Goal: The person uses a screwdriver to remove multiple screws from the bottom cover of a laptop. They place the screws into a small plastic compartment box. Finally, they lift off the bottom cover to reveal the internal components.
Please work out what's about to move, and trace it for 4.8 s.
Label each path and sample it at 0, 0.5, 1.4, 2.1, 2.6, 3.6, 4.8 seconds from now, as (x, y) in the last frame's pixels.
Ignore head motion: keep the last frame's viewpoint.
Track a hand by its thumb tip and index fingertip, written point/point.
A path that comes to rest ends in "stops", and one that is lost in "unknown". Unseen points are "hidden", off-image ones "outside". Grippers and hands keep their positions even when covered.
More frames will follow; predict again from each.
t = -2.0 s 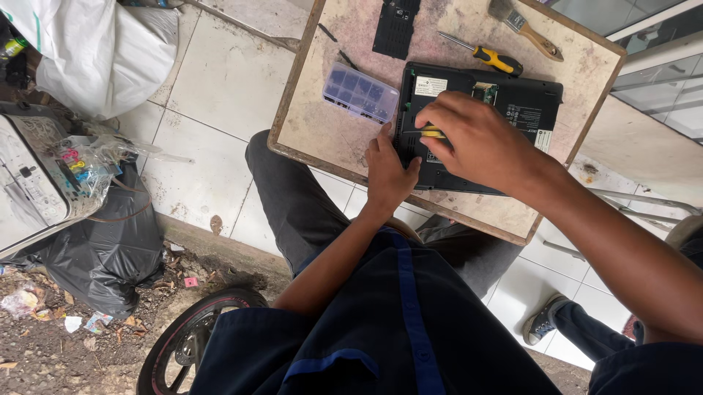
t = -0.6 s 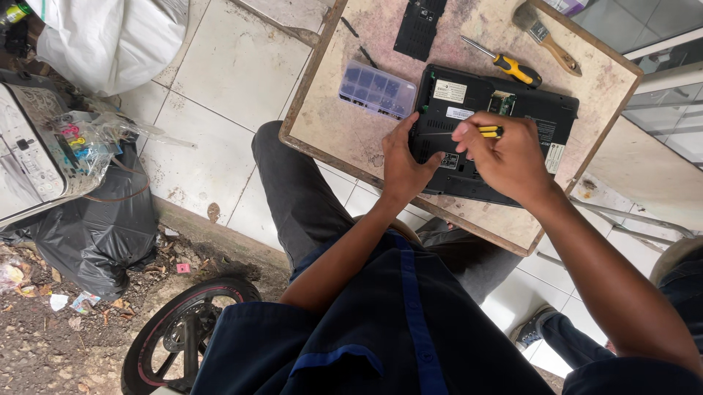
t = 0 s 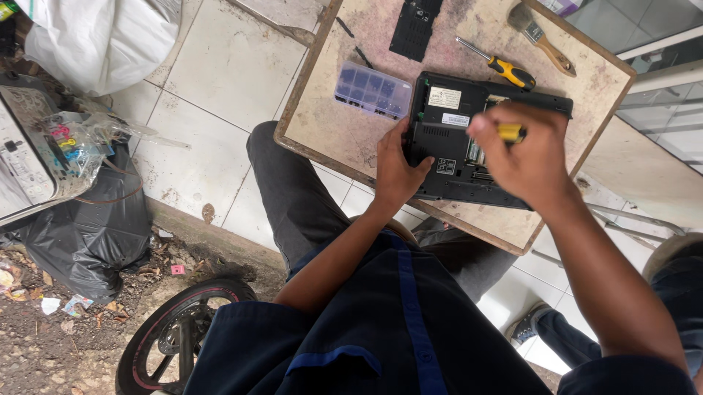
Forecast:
small yellow and black precision screwdriver: (497, 132) (465, 47) (445, 52) (478, 54) (506, 154) (464, 153) (459, 141)
left hand: (430, 156)/(404, 115) (424, 205)/(403, 143) (422, 206)/(405, 151) (424, 206)/(409, 151) (407, 147)/(414, 136) (408, 141)/(418, 135) (443, 142)/(448, 143)
right hand: (476, 111)/(474, 138) (458, 11)/(451, 65) outside/(451, 39) (474, 37)/(476, 65) (498, 151)/(509, 148) (454, 153)/(466, 150) (460, 153)/(465, 122)

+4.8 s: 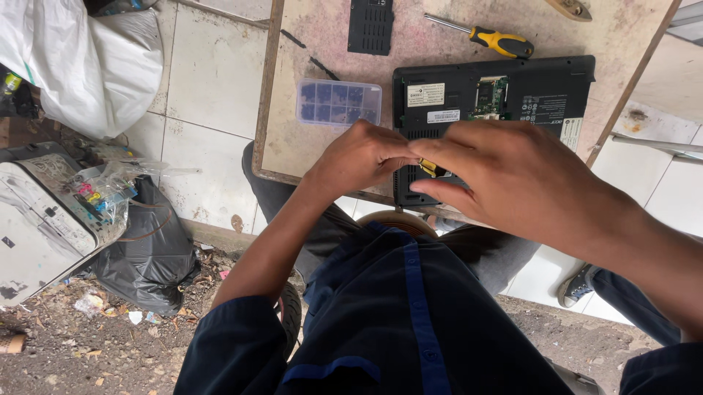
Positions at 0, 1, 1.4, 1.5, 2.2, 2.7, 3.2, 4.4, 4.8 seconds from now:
left hand: (414, 158)/(419, 161) (428, 167)/(420, 166) (430, 170)/(422, 172) (417, 159)/(431, 168) (429, 168)/(416, 172) (432, 170)/(419, 174) (409, 158)/(410, 168) (428, 174)/(424, 173) (424, 160)/(413, 165)
right hand: (419, 190)/(418, 153) (453, 178)/(434, 181) (466, 177)/(449, 190) (427, 196)/(414, 167) (450, 176)/(426, 188) (450, 175)/(453, 185) (429, 191)/(419, 168) (433, 182)/(446, 193) (433, 175)/(452, 190)

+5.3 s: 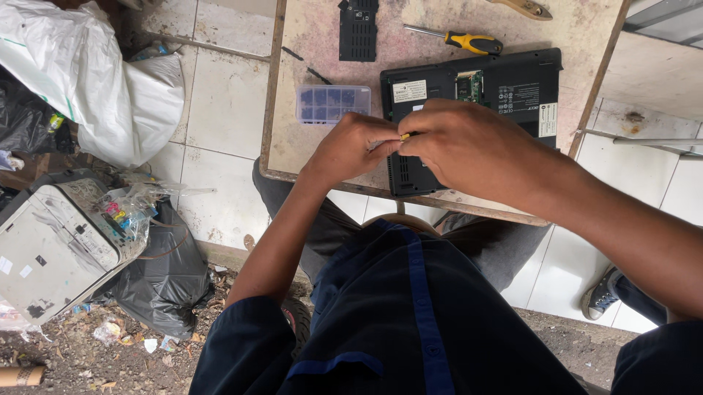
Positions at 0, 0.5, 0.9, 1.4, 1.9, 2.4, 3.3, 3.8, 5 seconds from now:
small yellow and black precision screwdriver: (405, 137) (410, 152) (407, 143) (412, 141) (411, 141) (407, 144) (410, 145) (409, 141) (412, 139)
left hand: (405, 142)/(388, 151) (402, 137)/(384, 150) (408, 145)/(405, 144) (411, 140)/(409, 139) (410, 142)/(410, 140) (406, 143)/(409, 145) (407, 146)/(407, 147) (405, 143)/(404, 142) (411, 144)/(402, 143)
right hand: (438, 145)/(420, 162) (408, 164)/(374, 136) (405, 151)/(403, 144) (412, 146)/(410, 137) (410, 147)/(409, 138) (404, 146)/(405, 140) (444, 152)/(425, 163) (406, 155)/(402, 133) (439, 140)/(448, 158)

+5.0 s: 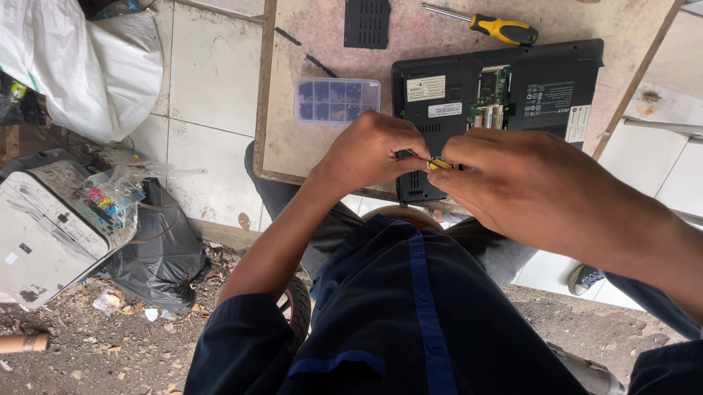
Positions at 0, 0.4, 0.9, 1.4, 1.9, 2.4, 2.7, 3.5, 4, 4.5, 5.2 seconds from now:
left hand: (430, 161)/(422, 161) (438, 161)/(429, 156) (432, 163)/(421, 161) (404, 149)/(409, 169) (428, 157)/(434, 159) (426, 154)/(420, 156) (428, 160)/(440, 152) (423, 159)/(431, 154) (424, 156)/(428, 153) (422, 161)/(426, 153) (430, 167)/(435, 156)
right hand: (469, 172)/(479, 197) (453, 177)/(457, 171) (439, 174)/(471, 189) (457, 172)/(457, 184) (432, 163)/(431, 159) (423, 161)/(443, 161) (435, 187)/(422, 176) (434, 173)/(431, 158) (417, 172)/(436, 162) (419, 178)/(424, 175) (431, 181)/(425, 175)

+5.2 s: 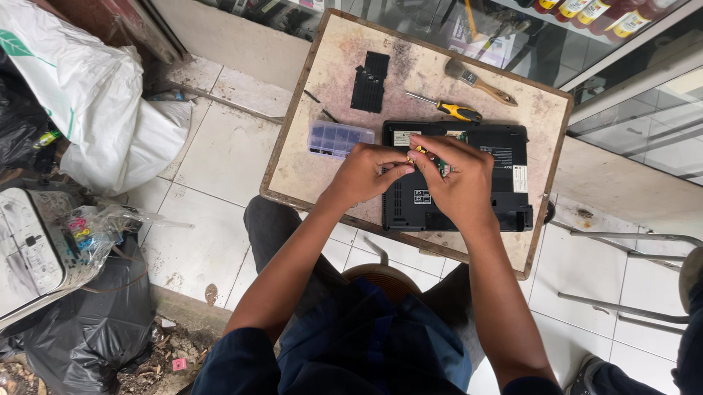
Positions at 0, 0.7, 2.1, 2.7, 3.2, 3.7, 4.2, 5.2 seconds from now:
right hand: (412, 151)/(409, 136) (417, 154)/(398, 142) (413, 157)/(411, 144) (418, 159)/(416, 149) (417, 155)/(414, 148) (428, 149)/(421, 142) (407, 150)/(418, 144) (415, 150)/(420, 140)

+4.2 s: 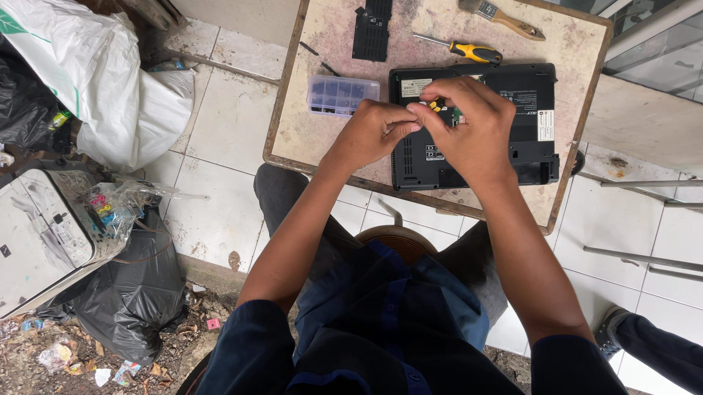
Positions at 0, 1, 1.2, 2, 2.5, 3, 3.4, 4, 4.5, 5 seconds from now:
small yellow and black precision screwdriver: (433, 106) (422, 105) (422, 105) (421, 103) (424, 107) (413, 120) (421, 129) (419, 126) (414, 113) (421, 107)
right hand: (411, 100)/(423, 92) (421, 99)/(425, 86) (421, 99)/(423, 85) (427, 95)/(425, 86) (417, 102)/(419, 93) (410, 115)/(408, 98) (422, 138)/(432, 104) (416, 125)/(416, 108) (412, 97)/(406, 83) (423, 99)/(412, 84)

